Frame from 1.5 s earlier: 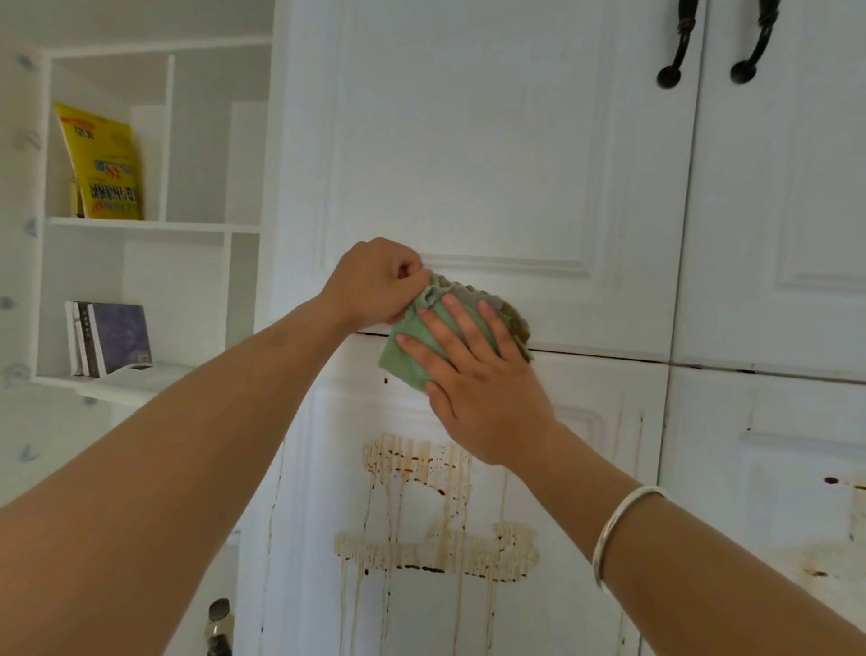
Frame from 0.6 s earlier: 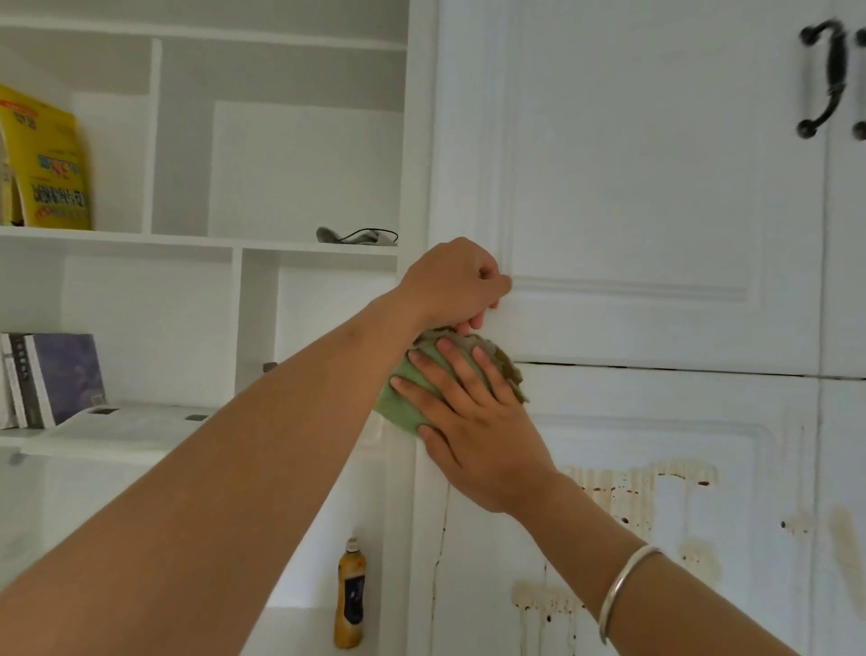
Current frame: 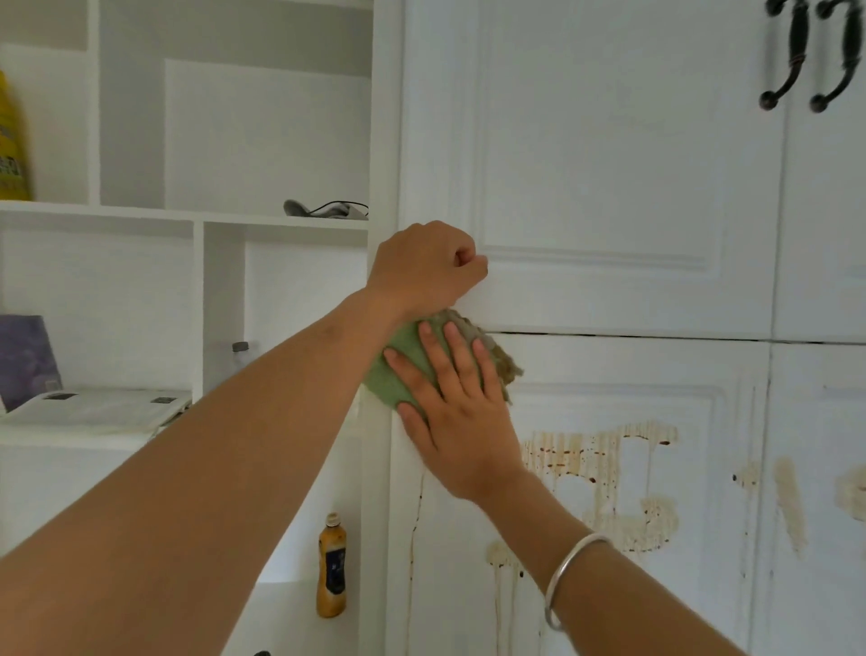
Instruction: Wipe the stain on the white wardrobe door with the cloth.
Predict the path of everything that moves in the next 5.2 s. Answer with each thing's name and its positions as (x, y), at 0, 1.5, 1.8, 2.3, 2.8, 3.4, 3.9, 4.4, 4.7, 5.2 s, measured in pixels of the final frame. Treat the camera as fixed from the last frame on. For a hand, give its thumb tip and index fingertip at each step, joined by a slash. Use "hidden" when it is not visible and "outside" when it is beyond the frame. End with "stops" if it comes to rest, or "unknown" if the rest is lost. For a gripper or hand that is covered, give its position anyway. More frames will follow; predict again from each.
green cleaning cloth: (437, 363) (518, 423) (544, 429) (640, 448) (510, 495) (659, 501) (506, 552) (654, 543) (739, 440) (739, 466)
left hand: (480, 253)/(460, 277) (474, 374)/(446, 395) (472, 375)/(440, 395) (472, 375)/(441, 397) (490, 440)/(461, 464) (501, 450)/(476, 471) (502, 447)/(473, 463) (563, 455)/(541, 477) (565, 455)/(537, 475) (567, 454)/(547, 478)
right hand: (407, 395)/(400, 344) (489, 464)/(492, 408) (512, 458)/(494, 412) (599, 440)/(616, 394) (472, 527)/(474, 476) (618, 493)/(640, 450) (482, 589)/(462, 544) (619, 560)/(625, 506) (707, 447)/(722, 401) (706, 474)/(718, 426)

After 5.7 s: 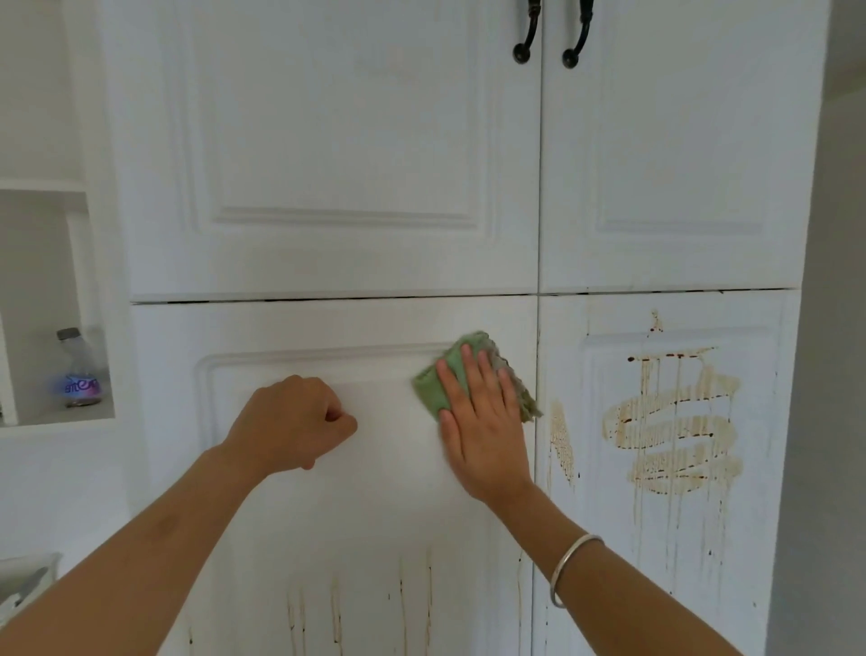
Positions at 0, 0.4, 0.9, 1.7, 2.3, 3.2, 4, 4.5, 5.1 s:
green cleaning cloth: (474, 381) (504, 347) (511, 437) (498, 383) (380, 536) (321, 565) (429, 417) (448, 607) (373, 484)
left hand: (342, 413)/(313, 439) (343, 412)/(313, 437) (343, 411)/(316, 436) (343, 413)/(316, 439) (308, 407)/(276, 436) (303, 407)/(274, 427) (306, 406)/(274, 429) stops
right hand: (448, 405)/(445, 357) (480, 353)/(497, 310) (483, 446)/(495, 398) (472, 392)/(490, 346) (356, 577)/(339, 531) (300, 595)/(269, 563) (395, 437)/(402, 389) (419, 623)/(437, 569) (337, 516)/(331, 466)

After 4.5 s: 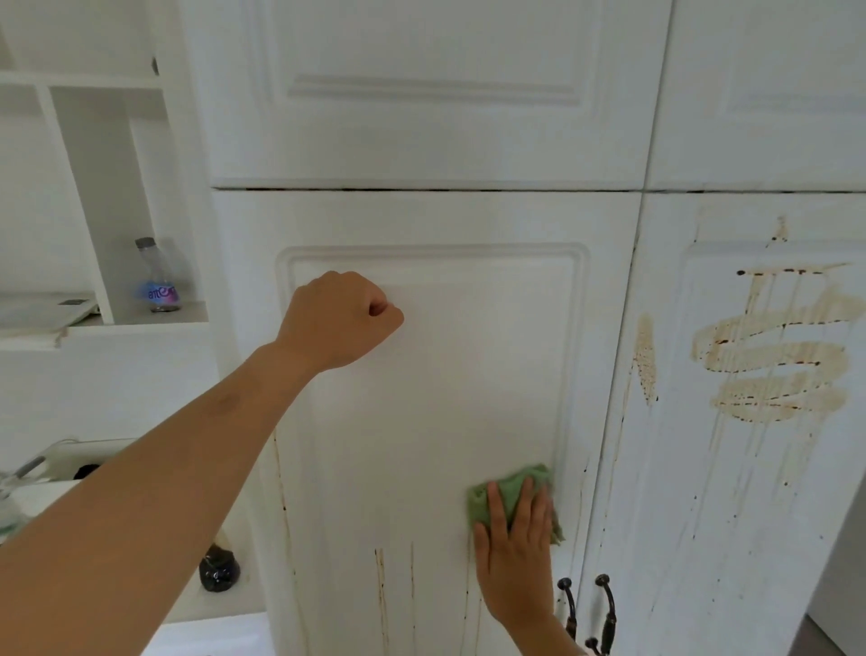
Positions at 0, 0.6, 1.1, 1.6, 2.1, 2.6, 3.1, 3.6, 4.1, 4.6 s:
green cleaning cloth: (514, 506) (449, 388) (340, 448) (300, 499) (327, 416) (477, 443) (437, 508) (542, 453) (422, 356) (377, 371)
left hand: (388, 304)/(358, 325) (391, 303)/(361, 325) (392, 305)/(360, 319) (386, 309)/(354, 319) (392, 308)/(358, 320) (386, 308)/(358, 321) (384, 309)/(357, 331) (357, 358)/(336, 383) (353, 281)/(318, 319) (372, 275)/(326, 326)
right hand: (486, 516)/(504, 472) (413, 415)/(409, 368) (328, 475)/(298, 441) (304, 525)/(257, 499) (275, 450)/(259, 411) (443, 447)/(462, 407) (425, 511)/(454, 452) (539, 431)/(565, 416) (412, 373)/(413, 344) (369, 387)/(340, 364)

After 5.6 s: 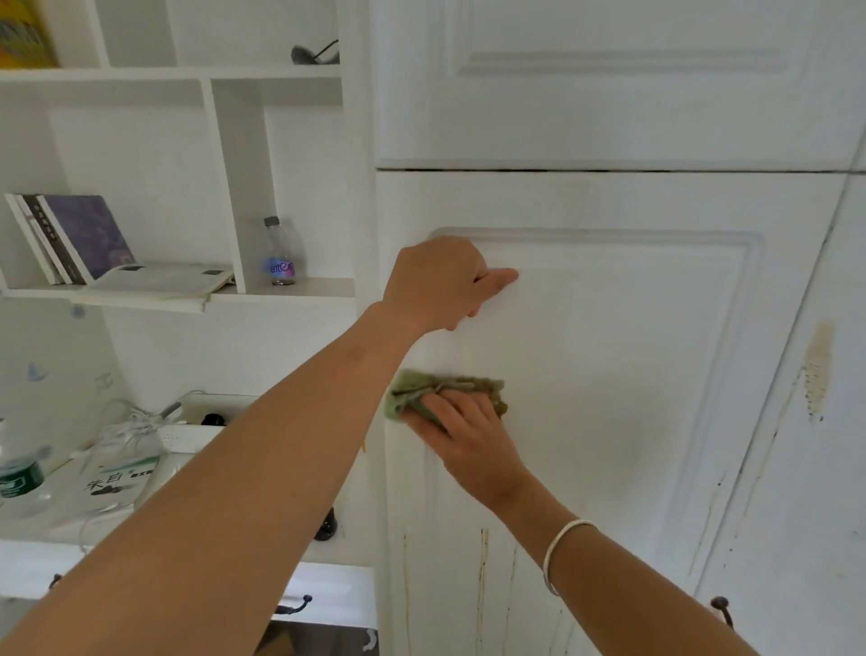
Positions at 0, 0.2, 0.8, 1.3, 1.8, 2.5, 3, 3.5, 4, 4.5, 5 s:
green cleaning cloth: (444, 398) (474, 434) (609, 466) (685, 309) (668, 478) (691, 512) (713, 503) (719, 414) (686, 575) (592, 493) (666, 503)
left hand: (516, 261)/(467, 307) (515, 262)/(462, 307) (591, 284)/(538, 328) (589, 286)/(540, 330) (582, 289)/(534, 330) (585, 290)/(539, 334) (579, 293)/(535, 332) (590, 361)/(547, 391) (589, 381)/(541, 408) stops
right hand: (429, 411)/(408, 404) (472, 447)/(452, 449) (620, 483)/(592, 460) (651, 333)/(661, 308) (614, 508)/(643, 470) (640, 523)/(700, 505) (653, 510)/(723, 503) (658, 434)/(727, 406) (610, 566)/(689, 582) (537, 533)/(588, 487) (618, 517)/(679, 509)

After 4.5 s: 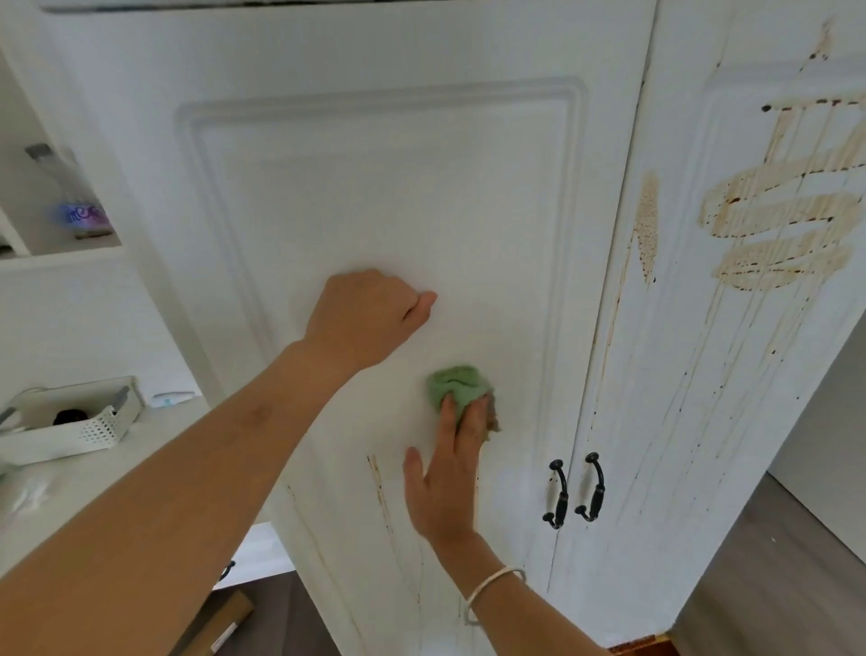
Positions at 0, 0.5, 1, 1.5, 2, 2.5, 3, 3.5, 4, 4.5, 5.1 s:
green cleaning cloth: (461, 395) (530, 386) (391, 451) (382, 514) (419, 482) (477, 412) (486, 370) (356, 496) (275, 458) (261, 439) (280, 501)
left hand: (430, 283)/(387, 322) (429, 281)/(387, 316) (433, 282)/(389, 317) (427, 282)/(385, 319) (426, 283)/(387, 320) (430, 289)/(394, 333) (430, 290)/(393, 333) (430, 291)/(394, 327) (287, 268)/(246, 309) (281, 270)/(254, 313) (282, 284)/(237, 318)
right hand: (415, 446)/(456, 390) (490, 410)/(542, 389) (386, 473)/(379, 457) (417, 519)/(371, 512) (446, 498)/(403, 480) (474, 446)/(463, 414) (479, 400)/(472, 366) (402, 494)/(348, 494) (311, 483)/(258, 465) (283, 458)/(233, 437) (314, 508)/(264, 503)

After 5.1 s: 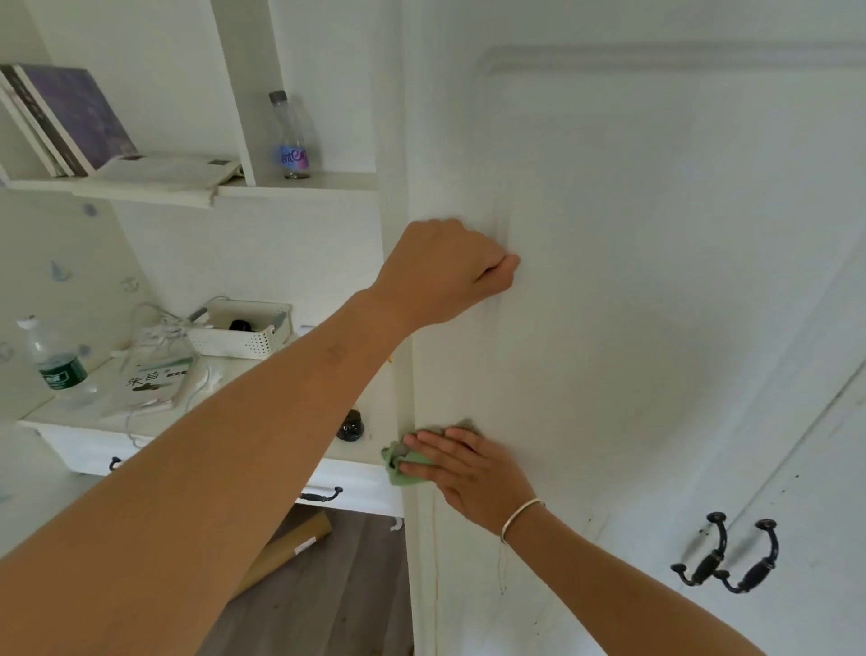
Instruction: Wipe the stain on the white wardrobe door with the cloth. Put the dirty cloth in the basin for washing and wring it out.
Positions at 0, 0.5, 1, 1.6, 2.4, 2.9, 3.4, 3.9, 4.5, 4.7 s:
green cleaning cloth: (419, 456) (461, 502) (562, 452) (566, 524) outside outside outside outside outside outside
left hand: (507, 250)/(459, 275) (516, 314)/(464, 329) (508, 373)/(463, 394) (502, 377)/(455, 399) outside outside outside outside outside outside
right hand: (447, 473)/(406, 452) (499, 513)/(468, 511) (577, 476)/(545, 445) (602, 544)/(555, 513) outside outside outside outside outside outside

